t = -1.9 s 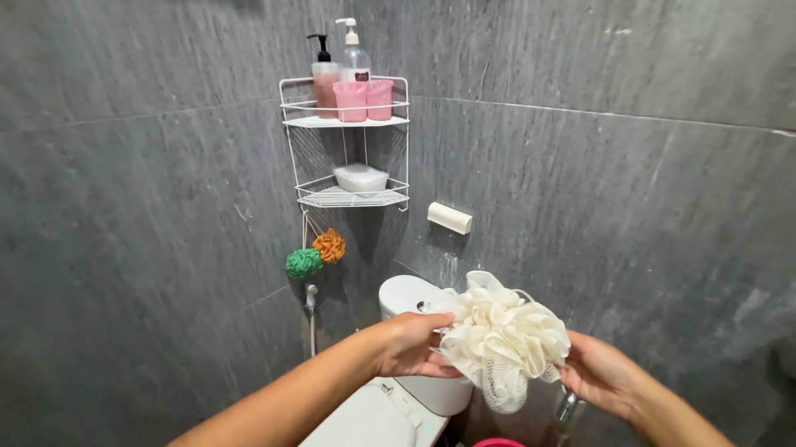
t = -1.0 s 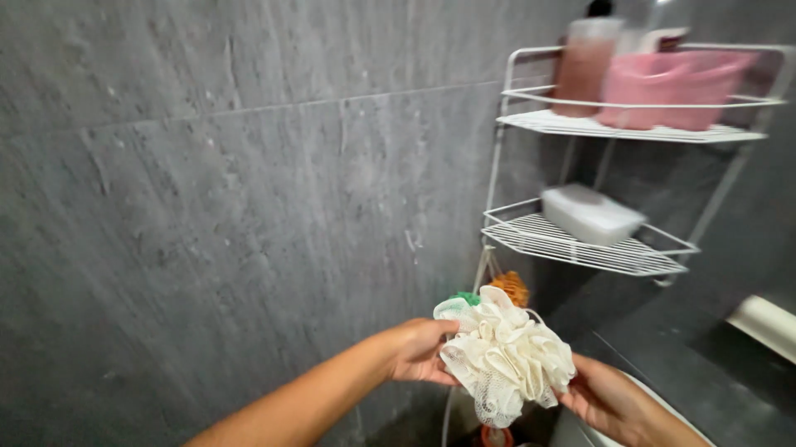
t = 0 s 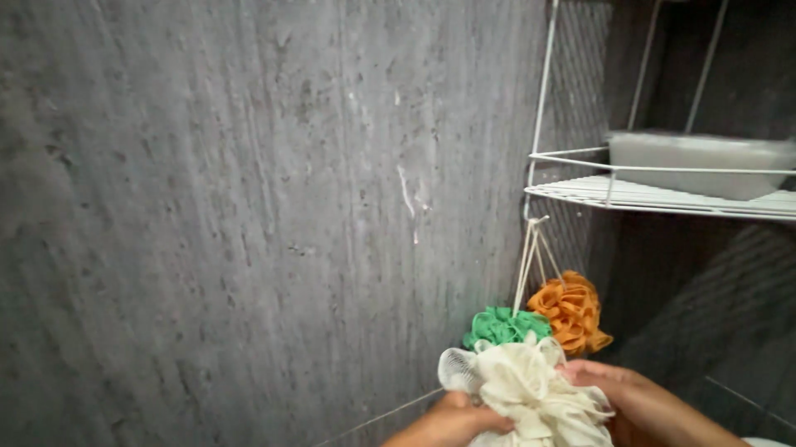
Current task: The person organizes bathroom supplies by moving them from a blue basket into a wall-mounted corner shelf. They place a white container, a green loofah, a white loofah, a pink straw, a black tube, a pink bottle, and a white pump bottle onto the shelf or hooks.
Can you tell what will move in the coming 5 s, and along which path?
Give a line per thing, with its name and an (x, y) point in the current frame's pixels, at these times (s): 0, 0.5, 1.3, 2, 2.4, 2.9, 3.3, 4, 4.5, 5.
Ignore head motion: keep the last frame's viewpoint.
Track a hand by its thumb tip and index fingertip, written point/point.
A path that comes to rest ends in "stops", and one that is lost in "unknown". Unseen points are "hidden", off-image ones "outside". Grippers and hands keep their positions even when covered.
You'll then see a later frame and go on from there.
white loofah: (532, 395) (528, 350) (514, 337) (511, 321) (511, 321) (511, 321) (511, 321) hidden hidden hidden
left hand: (510, 424)/(508, 365) (510, 364)/(517, 337) (496, 350)/(490, 333) (443, 307)/(448, 316) (471, 220)/(524, 186) unknown
right hand: (565, 370)/(546, 378) (561, 226)/(549, 225) (543, 223)/(532, 219) (594, 277)/(581, 270) (762, 305)/(709, 245) unknown

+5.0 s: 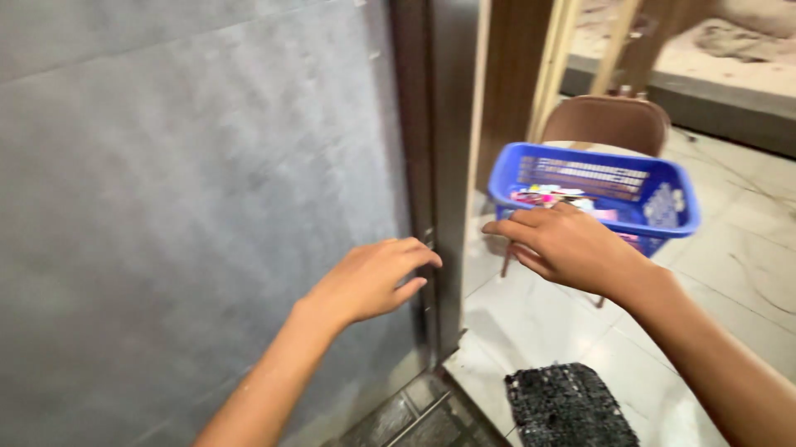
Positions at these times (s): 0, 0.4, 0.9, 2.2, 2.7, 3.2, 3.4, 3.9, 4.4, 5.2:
pink and purple razor packet: (603, 216) (603, 216) (603, 216) (603, 216) (603, 216) (603, 216) (603, 216) (580, 209) (579, 166) (576, 135)
left hand: (420, 285)/(433, 265) (533, 197)/(560, 172) (634, 116)/(661, 91) (556, 118)/(569, 104) (536, 155)/(545, 145) (542, 186)/(552, 175) (547, 190)/(557, 179) (563, 191)/(569, 173) (568, 166)/(567, 165) (570, 146)/(559, 140)
right hand: (516, 256)/(488, 232) (635, 201)/(617, 173) (729, 154)/(715, 136) (667, 152)/(661, 137) (631, 174)/(626, 163) (596, 221)/(599, 206) (601, 241)/(604, 224) (593, 203)/(590, 202) (611, 165)/(610, 167) (602, 136)/(602, 138)

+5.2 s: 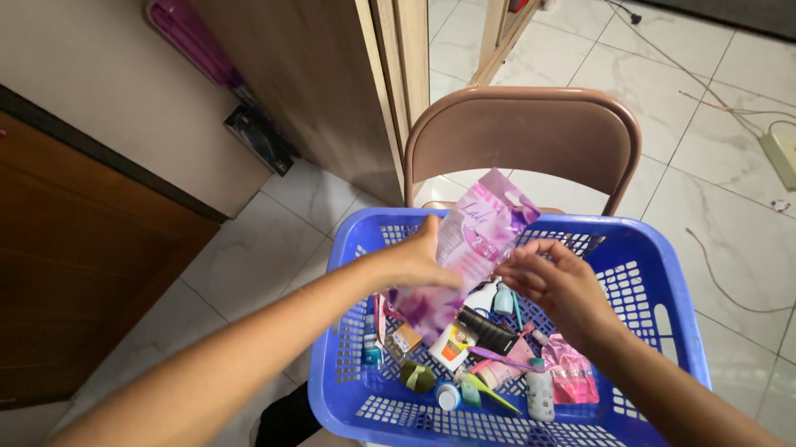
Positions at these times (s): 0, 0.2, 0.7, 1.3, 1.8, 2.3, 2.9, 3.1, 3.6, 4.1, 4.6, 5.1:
pink and purple razor packet: (466, 255) (464, 253) (459, 254) (458, 254) (457, 252) (469, 251) (474, 252) (454, 249) (414, 233) (519, 369) hidden hidden
pink disposable razor: hidden hidden hidden hidden hidden hidden hidden (524, 235) (520, 276) (518, 242) (419, 186) outside
left hand: (457, 288)/(436, 231) (458, 306)/(439, 229) (445, 273)/(445, 228) (453, 263)/(451, 244) (445, 269)/(448, 227) (454, 272)/(460, 229) (445, 304)/(465, 264) (425, 297)/(448, 262) (392, 256)/(420, 199) (459, 224)/(461, 199) (360, 215)/(360, 158) unknown
right hand: (523, 256)/(524, 255) (515, 266)/(507, 260) (509, 259)/(504, 251) (491, 270)/(483, 277) (495, 262)/(483, 272) (503, 264)/(495, 274) (541, 239)/(531, 241) (561, 228)/(547, 236) (555, 265)/(541, 266) (567, 231)/(557, 233) (484, 170)/(469, 173) outside

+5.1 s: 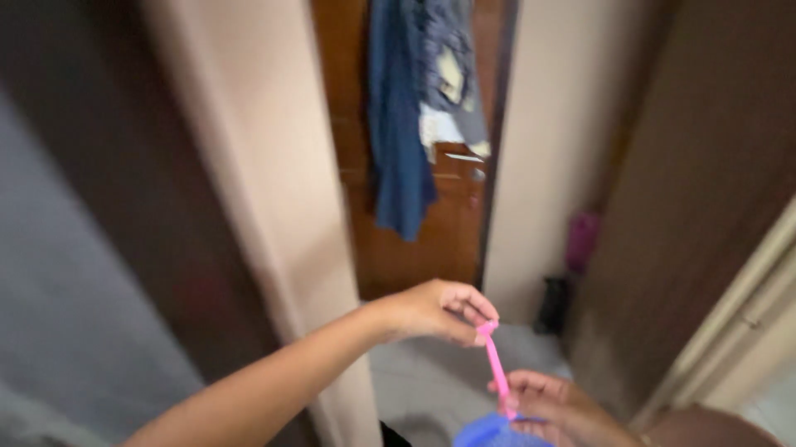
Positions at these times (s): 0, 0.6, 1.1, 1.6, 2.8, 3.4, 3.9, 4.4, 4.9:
pink disposable razor: (496, 366) (165, 371) outside outside hidden hidden hidden hidden hidden
left hand: (483, 344)/(495, 324) (96, 345)/(142, 327) outside outside unknown
right hand: (511, 402)/(492, 390) (198, 397)/(194, 392) outside outside unknown

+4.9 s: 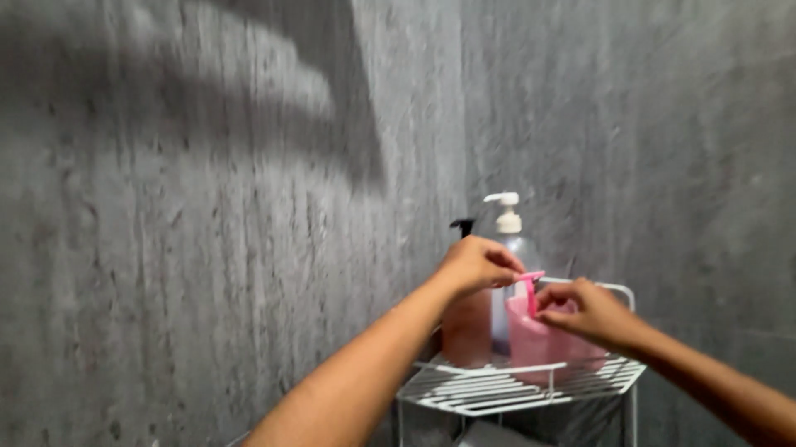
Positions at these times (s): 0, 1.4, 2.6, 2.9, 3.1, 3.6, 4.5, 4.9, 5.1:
left hand: (514, 278)/(519, 271) outside unknown
right hand: (540, 316)/(539, 312) outside unknown

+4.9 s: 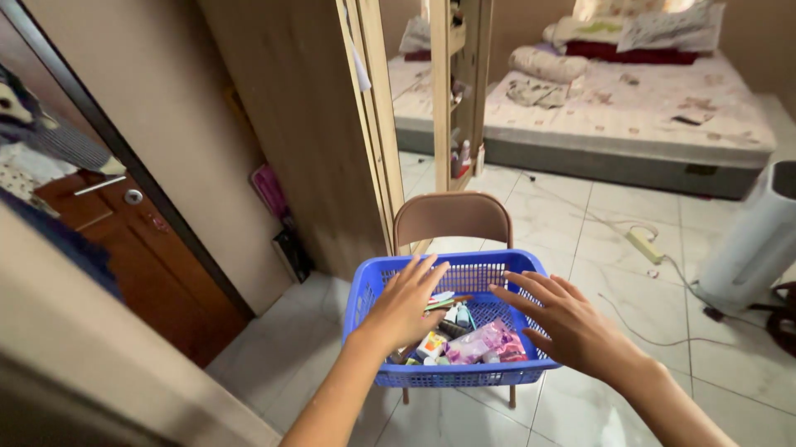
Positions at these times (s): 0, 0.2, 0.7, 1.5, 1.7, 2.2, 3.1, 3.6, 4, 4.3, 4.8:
black tube with clear cap: (451, 329) (451, 329) (451, 329) (451, 329) (451, 329) (451, 333) (459, 315) (434, 256) (399, 227) (372, 253) (302, 352)
left hand: (443, 316)/(444, 263) (447, 283)/(451, 239) (428, 250)/(440, 226) (446, 282)/(454, 268) (453, 294)/(460, 281) (432, 332)/(437, 319) (447, 322)/(448, 315) (414, 254)/(415, 258) (386, 239)/(378, 223) (361, 271)/(350, 263) (271, 378)/(279, 392)
right hand: (525, 332)/(490, 283) (519, 310)/(490, 265) (507, 266)/(486, 232) (501, 297)/(484, 275) (501, 311)/(483, 290) (465, 345)/(465, 331) (472, 318)/(467, 307) (449, 261)/(447, 256) (418, 219)/(410, 227) (389, 235)/(380, 240) (315, 304)/(304, 322)

